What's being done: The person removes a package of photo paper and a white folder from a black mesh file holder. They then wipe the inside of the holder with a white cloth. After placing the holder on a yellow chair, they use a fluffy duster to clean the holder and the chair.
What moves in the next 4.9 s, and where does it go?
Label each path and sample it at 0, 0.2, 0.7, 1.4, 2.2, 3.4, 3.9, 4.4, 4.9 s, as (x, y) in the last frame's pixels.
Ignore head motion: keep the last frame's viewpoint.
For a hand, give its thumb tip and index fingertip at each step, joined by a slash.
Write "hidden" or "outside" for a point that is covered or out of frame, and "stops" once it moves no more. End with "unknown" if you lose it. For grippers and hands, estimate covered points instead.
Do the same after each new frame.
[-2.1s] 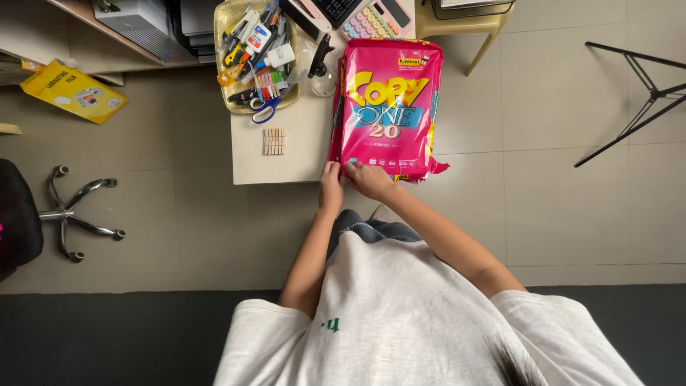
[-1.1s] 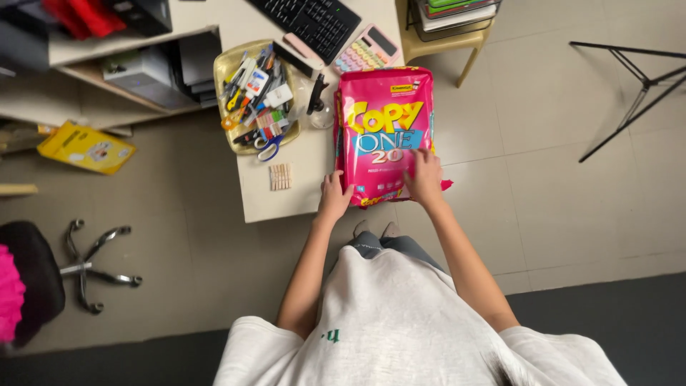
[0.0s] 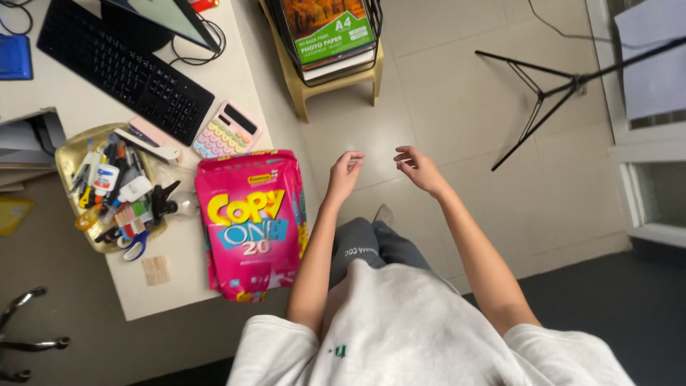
A4 photo paper package stack: (327, 27) (327, 27) (327, 27) (334, 39) (339, 51) (338, 85) (336, 87) (335, 124) (333, 136)
left hand: (359, 163)/(360, 158) (354, 136)/(354, 130) (327, 108)/(313, 90) (322, 103)/(313, 91) (324, 109)/(309, 113) (335, 132)/(335, 131) (329, 130)/(336, 128) (331, 154)/(329, 150) (324, 168)/(322, 163)
right hand: (397, 165)/(396, 152) (403, 127)/(394, 118) (390, 76)/(391, 60) (382, 67)/(384, 66) (384, 84)/(386, 87) (379, 109)/(386, 107) (369, 102)/(368, 98) (381, 139)/(375, 142) (367, 81)/(345, 87)

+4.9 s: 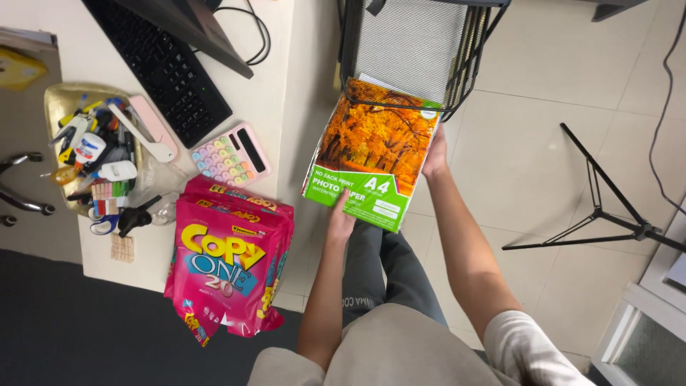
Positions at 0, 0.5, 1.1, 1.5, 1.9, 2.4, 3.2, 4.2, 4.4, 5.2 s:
A4 photo paper package stack: (372, 153) (376, 177) (316, 196) (202, 216) (202, 203) (209, 233) stops
white folder: (405, 41) (405, 41) (405, 41) (405, 41) (405, 41) (405, 41) (405, 41) (408, 18) (402, 19) (389, 100)
left hand: (346, 191)/(346, 182) (346, 218)/(341, 203) (277, 262)/(273, 251) (165, 287)/(159, 278) (193, 275)/(160, 274) (230, 274)/(229, 259) (368, 102)/(357, 76) (360, 69)/(350, 65) (356, 67)/(347, 67) (353, 154)/(350, 152)
right hand: (437, 120)/(410, 113) (428, 174)/(422, 161) (373, 204)/(360, 190) (227, 210)/(224, 202) (232, 209)/(233, 197) (247, 255)/(242, 231) (440, 102)/(454, 78) (439, 83)/(433, 83) (433, 82)/(428, 84) (415, 144)/(413, 138)

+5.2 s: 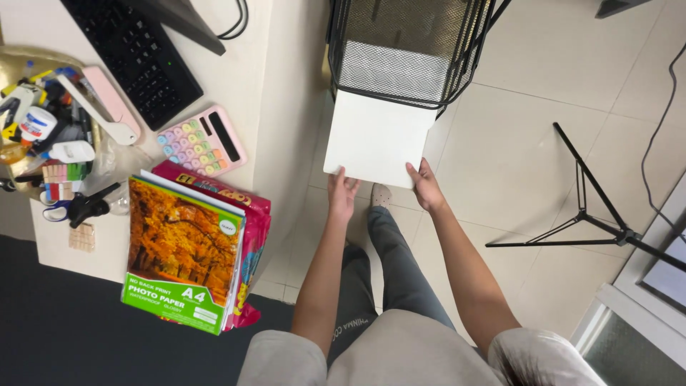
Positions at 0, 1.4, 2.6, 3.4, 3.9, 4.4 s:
white folder: (384, 116) (353, 203) (140, 347) (137, 298) (152, 332) (152, 332)
left hand: (344, 168)/(340, 165) (316, 247)/(313, 228) outside/(111, 383) (147, 353)/(125, 344) (217, 361)/(217, 347) (354, 220)/(360, 211)
right hand: (407, 162)/(406, 155) (391, 212)/(392, 200) (185, 330)/(194, 304) (208, 318)/(209, 285) (281, 318)/(277, 292) (422, 181)/(420, 176)

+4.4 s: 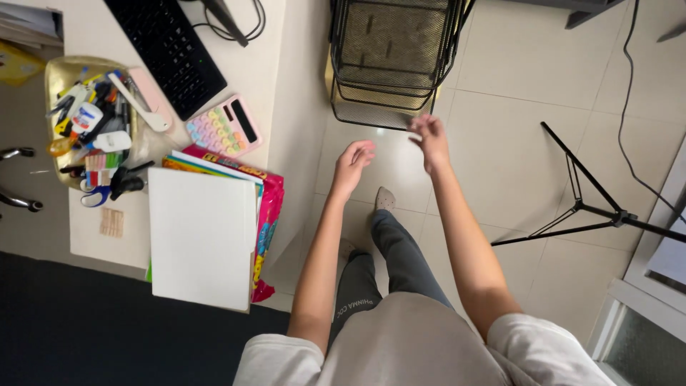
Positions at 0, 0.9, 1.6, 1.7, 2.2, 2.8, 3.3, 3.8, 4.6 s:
black mesh tray: (388, 48) (386, 77) (366, 150) (365, 167) (359, 175) (357, 171) (355, 169) (357, 171) (351, 183)
black mesh tray: hidden hidden (399, 44) (399, 44) (391, 64) (379, 72) (370, 98) (370, 104) (354, 173)
left hand: (366, 150)/(371, 144) (354, 137)/(353, 135) (335, 199)/(337, 199) (331, 210)/(332, 210) (328, 214)/(331, 213) (329, 210)/(333, 207) (324, 206)/(325, 198) (323, 208)/(325, 199) (326, 223)/(325, 214)
right hand: (423, 119)/(420, 118) (415, 151)/(415, 151) (407, 192)/(404, 179) (424, 172)/(423, 165) (425, 115)/(427, 112) (414, 126)/(416, 128) (401, 164)/(398, 166) (413, 154)/(414, 156) (395, 224)/(398, 230)

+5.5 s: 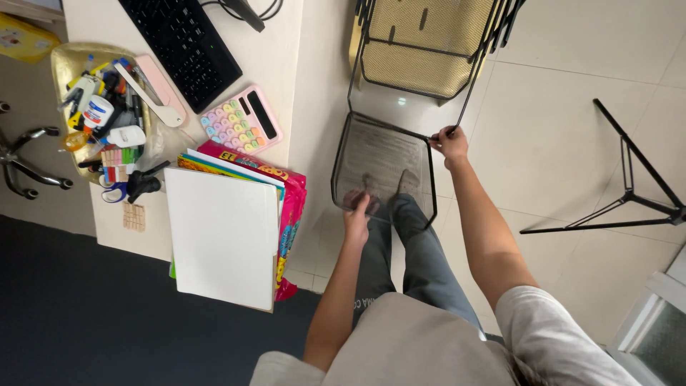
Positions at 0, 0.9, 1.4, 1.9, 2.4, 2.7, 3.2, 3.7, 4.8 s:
black mesh tray: (383, 172) (373, 183) (375, 176) (378, 173) (378, 168) (377, 166) (377, 167) (366, 194) (209, 238)
black mesh tray: (384, 168) (374, 180) (376, 173) (378, 168) (379, 163) (378, 162) (378, 163) (366, 192) (205, 239)
black mesh tray: (413, 73) (385, 168) (382, 163) (383, 158) (383, 154) (383, 153) (384, 154) (373, 185) (198, 244)
black mesh file holder frame: (429, 30) (429, 30) (429, 30) (418, 34) (426, 31) (425, 38) (422, 39) (400, 18) (400, 18)
left hand: (367, 196)/(362, 190) (353, 214)/(352, 208) (358, 198)/(353, 192) (365, 192)/(361, 187) (361, 188)/(354, 182) (361, 186)/(355, 180) (362, 187)/(357, 181) (349, 224)/(346, 213) (156, 293)/(158, 285)
right hand: (441, 130)/(443, 130) (423, 225)/(421, 220) (429, 138)/(441, 129) (433, 119)/(435, 121) (457, 99)/(461, 92) (473, 89)/(470, 90) (465, 89)/(475, 76) (418, 138)/(428, 130) (218, 194)/(221, 174)

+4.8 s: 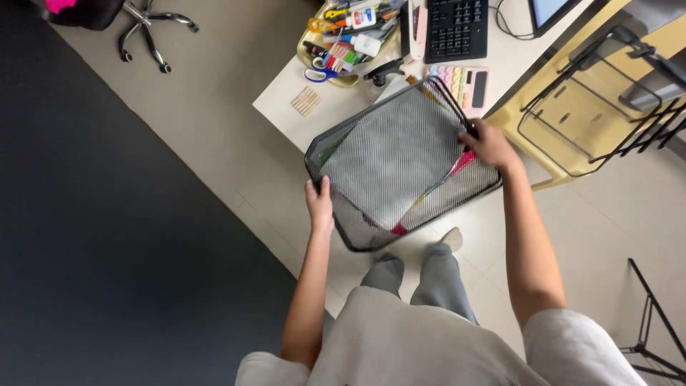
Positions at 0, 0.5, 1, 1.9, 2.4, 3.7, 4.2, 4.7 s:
black mesh tray: (402, 164) (392, 141) (377, 160) stops
black mesh tray: (403, 163) (393, 140) (378, 158) stops
black mesh tray: (405, 161) (395, 138) (380, 159) stops
black mesh file holder frame: (595, 102) (595, 102) (595, 102) (591, 122) (594, 119) (572, 135) (597, 132) (601, 137)
left hand: (326, 178)/(322, 175) (344, 174)/(318, 154) (523, 205)/(534, 201) (669, 163)/(668, 140) (670, 158)/(670, 139) (673, 151)/(657, 146) (582, 84)/(580, 74) (585, 79)/(581, 78)
right hand: (462, 134)/(466, 124) (464, 136)/(482, 108) (545, 191)/(559, 178) (580, 190)/(579, 190) (574, 191)/(576, 196) (549, 201)/(542, 203) (530, 167)/(528, 164) (523, 175)/(519, 172)

